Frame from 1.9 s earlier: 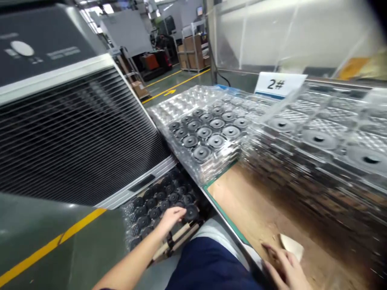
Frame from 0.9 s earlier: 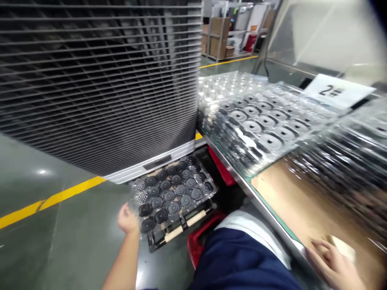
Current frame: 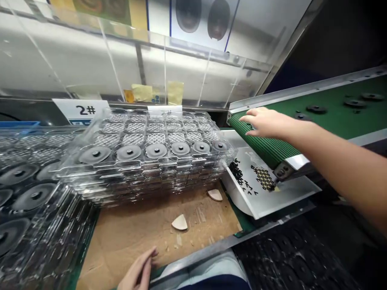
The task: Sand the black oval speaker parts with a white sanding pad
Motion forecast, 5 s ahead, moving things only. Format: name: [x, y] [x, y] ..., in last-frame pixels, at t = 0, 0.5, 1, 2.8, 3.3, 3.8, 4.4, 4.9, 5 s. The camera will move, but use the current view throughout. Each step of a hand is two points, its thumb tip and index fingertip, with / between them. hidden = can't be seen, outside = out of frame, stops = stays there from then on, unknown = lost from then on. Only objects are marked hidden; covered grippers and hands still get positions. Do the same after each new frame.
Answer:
black oval speaker part: hidden [242, 149] [204, 225] [151, 245] [144, 245] [134, 243] [151, 232] [173, 230] [177, 227]
white wedge-shaped sanding pad: [180, 222] [180, 222] [180, 222] [180, 222] [180, 222] [180, 222] [174, 215] [176, 246] [182, 242]
right hand: [243, 134]/[241, 121] [238, 162]/[226, 133] [214, 265]/[211, 202] unknown

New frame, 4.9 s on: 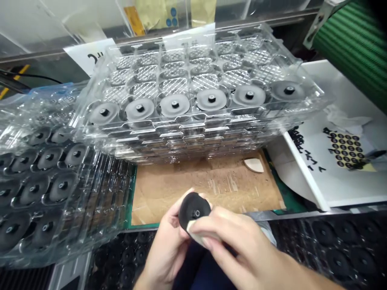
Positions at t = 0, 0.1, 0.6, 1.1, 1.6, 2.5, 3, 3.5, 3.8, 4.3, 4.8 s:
black oval speaker part: [195, 212] [200, 209] [244, 213] [245, 242] [216, 234] [198, 200] [205, 209] [215, 208] [219, 207] [221, 223] [215, 227]
white wedge-shaped sanding pad: [198, 231] [208, 229] [261, 206] [236, 194] [225, 189] [188, 200] [225, 212] [192, 236] [235, 177] [198, 204] [190, 213]
left hand: [200, 220]/[196, 190] [206, 220]/[200, 190] [251, 223]/[236, 188] [246, 232]/[236, 201] [206, 259]/[215, 200] [190, 201]/[193, 182] [201, 218]/[202, 188] [229, 233]/[229, 207] [212, 207]/[215, 187] [218, 215]/[222, 204] [210, 216]/[211, 203]
right hand: [201, 227]/[183, 226] [206, 220]/[189, 220] [265, 209]/[247, 204] [249, 220]/[226, 221] [227, 184]/[220, 181] [203, 198]/[191, 190] [226, 213]/[212, 211] [216, 212]/[202, 220] [234, 177]/[226, 171] [224, 207]/[202, 204] [206, 205]/[187, 203]

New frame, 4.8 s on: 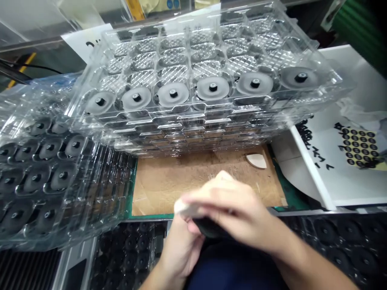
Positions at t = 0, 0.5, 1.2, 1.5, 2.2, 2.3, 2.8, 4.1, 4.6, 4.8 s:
black oval speaker part: [212, 224] [194, 197] [196, 209] [188, 207] [192, 193] [186, 185] [185, 182] [185, 191] [188, 203] [196, 202]
white wedge-shaped sanding pad: [186, 209] [165, 214] [181, 198] [179, 197] [198, 234] [206, 211] [228, 189] [208, 192] [215, 193] [214, 184]
left hand: [207, 213]/[209, 199] [195, 210]/[197, 204] [183, 199]/[188, 179] [189, 203]/[191, 183] [181, 194]/[182, 172] [178, 189]/[177, 169] [177, 186]/[179, 170] [184, 205]/[176, 176] [174, 207]/[183, 180] [178, 207]/[193, 181]
right hand: [202, 202]/[184, 199] [190, 198]/[171, 195] [202, 197]/[188, 189] [194, 205]/[178, 199] [211, 222]/[194, 219] [211, 212]/[199, 213] [226, 193]/[224, 182] [209, 211]/[194, 203] [219, 198]/[202, 197] [221, 204]/[205, 202]

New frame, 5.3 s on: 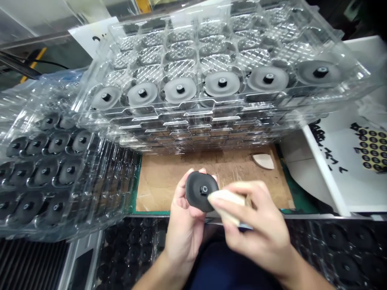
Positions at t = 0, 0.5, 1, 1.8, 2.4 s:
black oval speaker part: [202, 191] [198, 189] [204, 210] [207, 239] [183, 211]
white wedge-shaped sanding pad: [227, 203] [231, 202] [202, 204] [212, 189] [215, 184]
left hand: [206, 204]/[192, 173] [193, 200]/[189, 174] [212, 210]/[205, 186] [198, 222]/[208, 205] [163, 199]/[190, 185]
right hand: [227, 213]/[211, 202] [237, 186]/[227, 184] [207, 207]/[192, 208] [207, 220]/[188, 226] [219, 188]/[212, 182]

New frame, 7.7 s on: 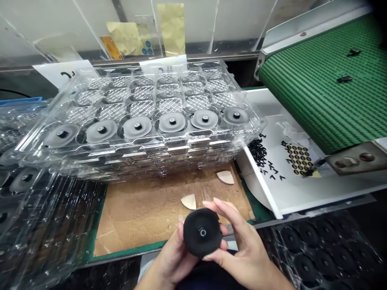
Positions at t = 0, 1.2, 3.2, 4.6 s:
black oval speaker part: [203, 233] [228, 198] [235, 197] [235, 197]
black oval speaker part: outside outside [211, 227] [57, 263]
left hand: [181, 222]/[214, 217] [185, 212]/[204, 210] unknown
right hand: [205, 250]/[214, 202] [227, 206]/[233, 189] [202, 262]/[215, 210] [140, 284]/[128, 249]

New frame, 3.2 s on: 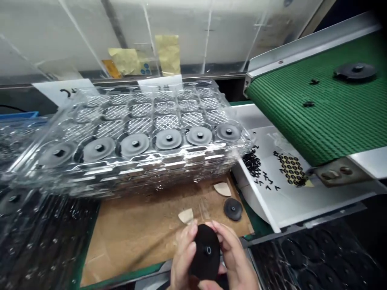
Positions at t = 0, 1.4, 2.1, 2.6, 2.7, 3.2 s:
black oval speaker part: [206, 252] outside outside outside hidden hidden
right hand: [200, 286]/[212, 227] outside/[123, 276] outside [190, 273]/[175, 256] [199, 241]/[188, 227] outside/[144, 273]

